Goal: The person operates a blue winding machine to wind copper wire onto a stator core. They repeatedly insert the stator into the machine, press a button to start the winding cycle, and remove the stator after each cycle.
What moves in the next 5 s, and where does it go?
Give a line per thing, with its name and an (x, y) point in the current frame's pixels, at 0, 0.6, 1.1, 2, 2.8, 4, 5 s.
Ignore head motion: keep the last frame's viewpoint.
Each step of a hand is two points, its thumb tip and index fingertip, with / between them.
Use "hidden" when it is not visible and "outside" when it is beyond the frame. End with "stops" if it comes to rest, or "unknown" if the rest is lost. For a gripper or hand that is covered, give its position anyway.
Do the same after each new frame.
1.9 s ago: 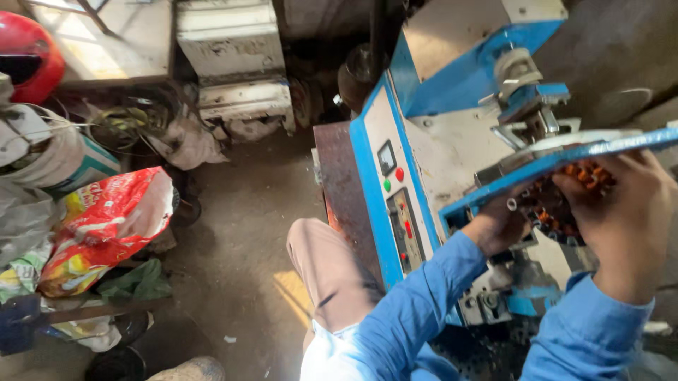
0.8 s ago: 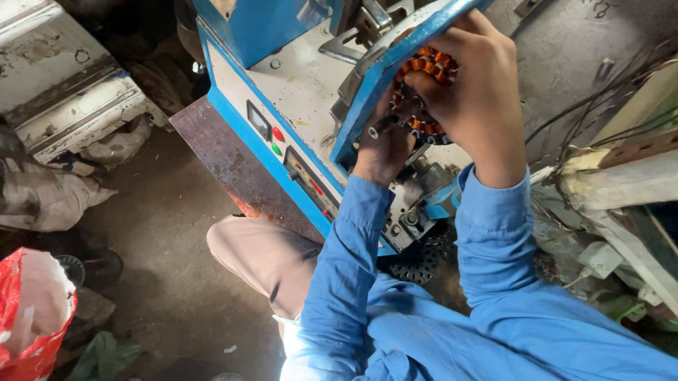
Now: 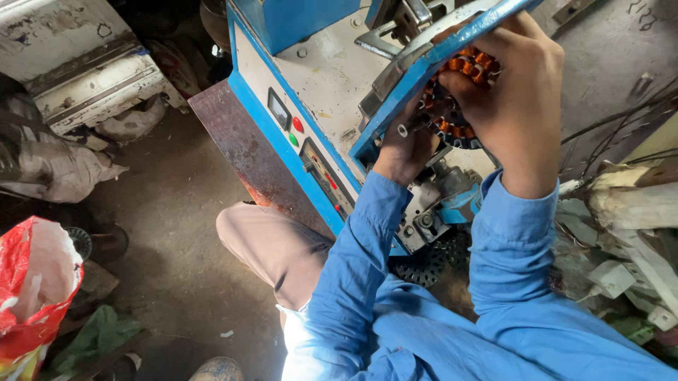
round stator core with copper windings and shaft: (460, 97) (460, 98) (461, 98) (463, 97) (462, 98) (449, 103) (477, 98)
left hand: (417, 87)/(429, 74) (418, 86)/(429, 72) (419, 86)/(434, 72) (419, 85)/(433, 72) (420, 88)/(436, 76) (402, 233)/(408, 211) (399, 187)/(406, 178)
right hand: (448, 77)/(449, 42) (454, 78)/(452, 42) (454, 77)/(452, 41) (452, 77)/(451, 42) (448, 80)/(448, 44) (436, 79)/(432, 58) (473, 79)/(483, 56)

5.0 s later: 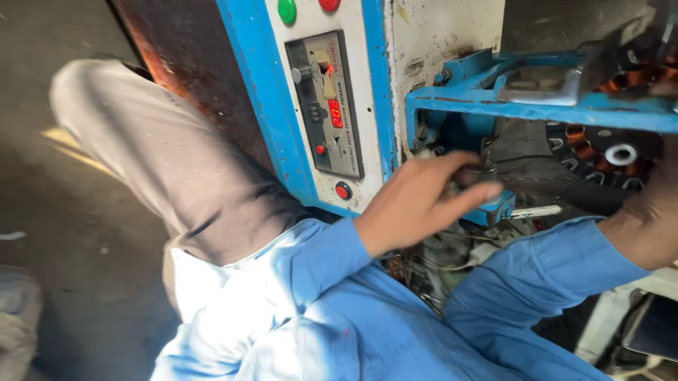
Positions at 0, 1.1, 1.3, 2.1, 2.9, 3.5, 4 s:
round stator core with copper windings and shaft: (620, 125) (642, 143) (635, 139) outside outside outside outside
left hand: (484, 194)/(469, 173) (562, 90)/(564, 74) (552, 81)/(556, 65) outside (623, 207)/(620, 163) (668, 238)/(592, 141) (666, 212)/(619, 135)
right hand: (637, 101)/(669, 79) outside outside outside outside outside outside

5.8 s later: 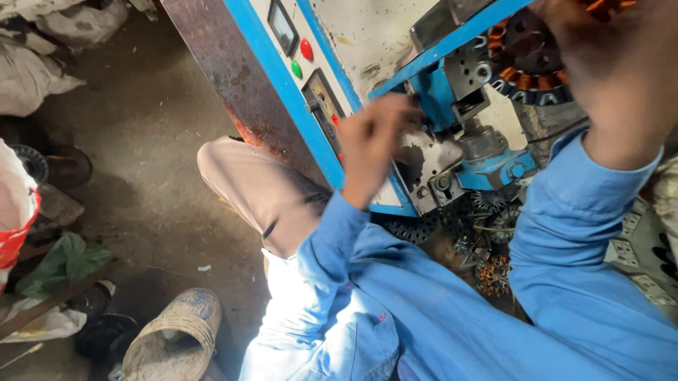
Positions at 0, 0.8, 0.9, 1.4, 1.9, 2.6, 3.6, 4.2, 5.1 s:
left hand: (388, 103)/(404, 113) (473, 31)/(484, 21) (473, 32)/(486, 17) (478, 29)/(485, 10) stops

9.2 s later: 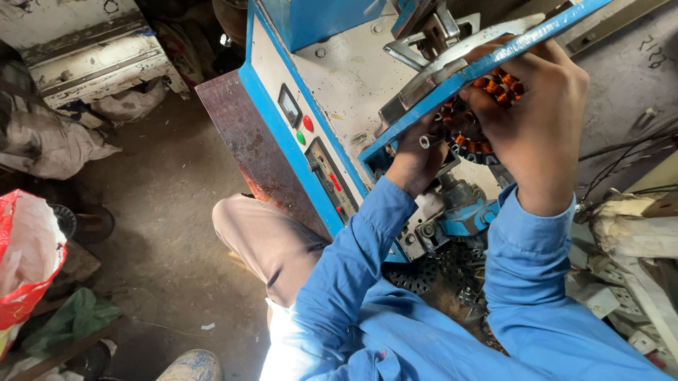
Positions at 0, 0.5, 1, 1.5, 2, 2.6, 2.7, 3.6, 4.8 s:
round stator core with copper windings and shaft: (480, 114) (480, 116) (481, 117) (481, 118) (482, 117) (491, 117) (491, 117) (483, 133) (483, 115)
left hand: (434, 105)/(450, 96) (436, 104)/(450, 95) (438, 106)/(450, 93) (438, 108)/(452, 94) (439, 105)/(451, 91) (444, 173)/(454, 154) (441, 188)/(442, 161) (477, 162)/(458, 113) (425, 148)/(432, 129)
right hand: (471, 90)/(472, 64) (477, 91)/(479, 62) (479, 92)/(479, 65) (477, 91)/(480, 62) (478, 89)/(479, 64) (483, 92)/(484, 68) (485, 93)/(484, 68) (487, 125)/(488, 95) (518, 107)/(520, 92)

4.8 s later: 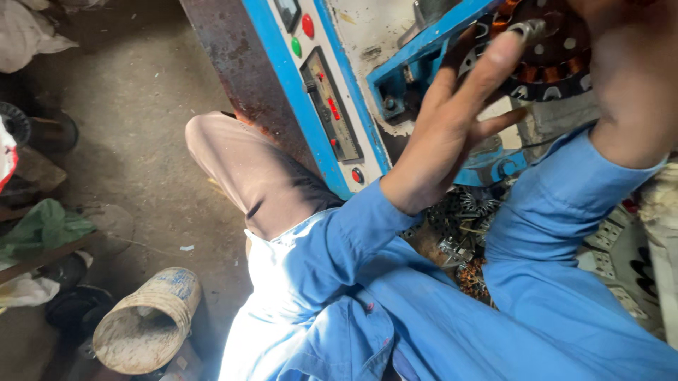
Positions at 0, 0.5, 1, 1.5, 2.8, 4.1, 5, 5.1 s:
left hand: (471, 73)/(472, 57) (316, 49)/(302, 24) (335, 61)/(322, 38) (323, 56)/(302, 27) (477, 33)/(495, 22) (484, 31)/(494, 22) (479, 31)/(494, 20) (479, 32)/(494, 20)
right hand: (589, 35)/(596, 15) (571, 31)/(582, 8) (575, 29)/(579, 7) (580, 27)/(584, 10) (557, 21)/outside (563, 18)/outside (559, 23)/outside (560, 22)/outside

